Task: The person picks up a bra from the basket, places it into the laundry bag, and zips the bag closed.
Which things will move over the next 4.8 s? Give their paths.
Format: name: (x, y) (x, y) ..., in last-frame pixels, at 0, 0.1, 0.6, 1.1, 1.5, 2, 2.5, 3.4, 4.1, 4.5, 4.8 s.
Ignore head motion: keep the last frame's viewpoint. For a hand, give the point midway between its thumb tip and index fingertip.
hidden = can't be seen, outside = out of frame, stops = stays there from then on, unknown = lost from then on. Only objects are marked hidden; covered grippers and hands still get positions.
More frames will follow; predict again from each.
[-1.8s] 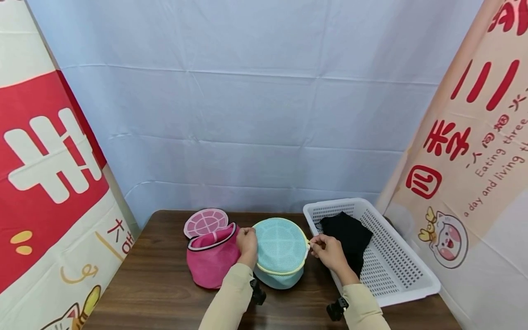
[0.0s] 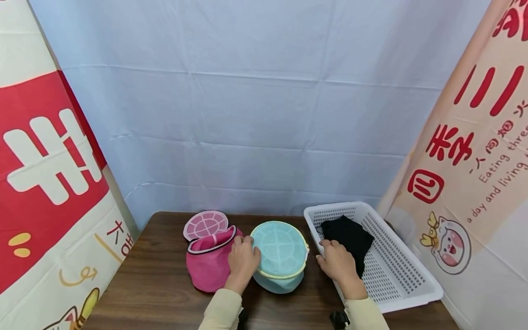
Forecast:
black bra: (351, 240) (351, 240) (351, 240) (351, 240) (351, 240) (351, 240) (351, 240) (351, 240) (347, 250) stops
left hand: (261, 244) (259, 246) (256, 248) (243, 244) (231, 241) (219, 239) (210, 238) (202, 240) (198, 240) (198, 244) (198, 245)
right hand: (324, 250) (326, 249) (331, 246) (341, 237) (344, 233) (347, 234) (351, 234) (358, 237) (365, 242) stops

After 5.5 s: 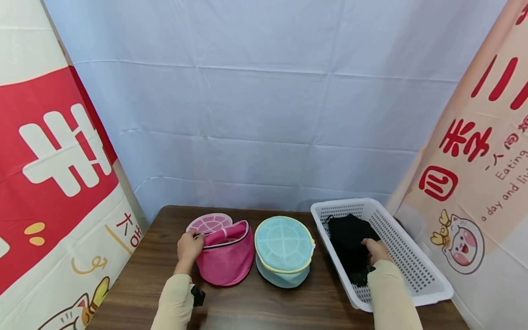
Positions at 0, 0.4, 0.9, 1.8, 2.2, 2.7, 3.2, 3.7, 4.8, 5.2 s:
black bra: (351, 245) (351, 245) (351, 246) (350, 248) (351, 248) (356, 246) (359, 241) (361, 234) (357, 218) (353, 210)

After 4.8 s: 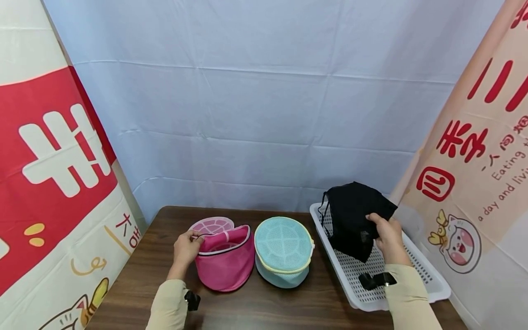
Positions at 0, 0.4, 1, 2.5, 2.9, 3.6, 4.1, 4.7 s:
black bra: (356, 218) (353, 210) (346, 199) (308, 190) (297, 189) (280, 187) (268, 187) (248, 192)
right hand: (376, 214) (373, 205) (366, 196) (328, 185) (318, 184) (301, 182) (288, 182) (268, 186)

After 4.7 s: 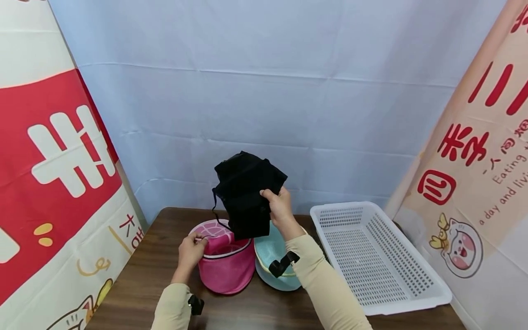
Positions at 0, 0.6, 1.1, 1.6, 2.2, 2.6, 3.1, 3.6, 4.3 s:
black bra: (248, 193) (232, 198) (228, 204) (228, 211) (236, 217) (237, 216) (233, 220) (229, 226) (227, 228)
right hand: (268, 188) (253, 192) (248, 195) (250, 204) (258, 209) (259, 208) (254, 212) (248, 218) (247, 221)

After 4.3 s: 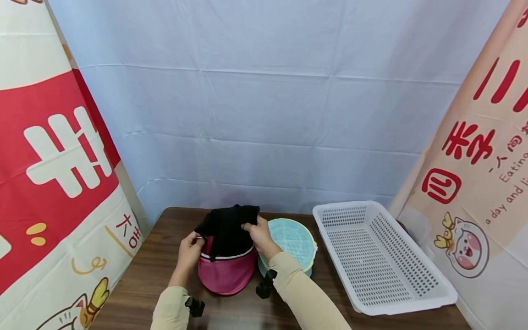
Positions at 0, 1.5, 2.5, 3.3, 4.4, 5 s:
black bra: (229, 229) (226, 239) (224, 243) (215, 249) (214, 250) (210, 252)
right hand: (248, 222) (244, 226) (241, 234) (233, 245) (222, 259) (224, 259)

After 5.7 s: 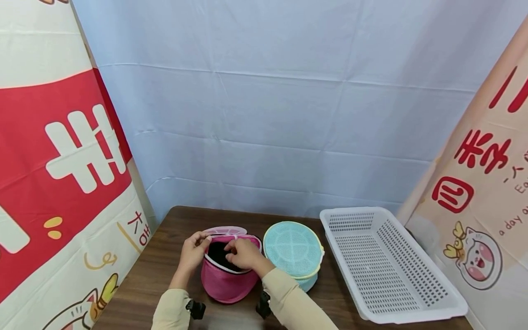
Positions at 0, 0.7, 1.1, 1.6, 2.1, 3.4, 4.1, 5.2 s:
right hand: (233, 253) (238, 231) (242, 229) (245, 231) (243, 237) (253, 221) (254, 223) (256, 219)

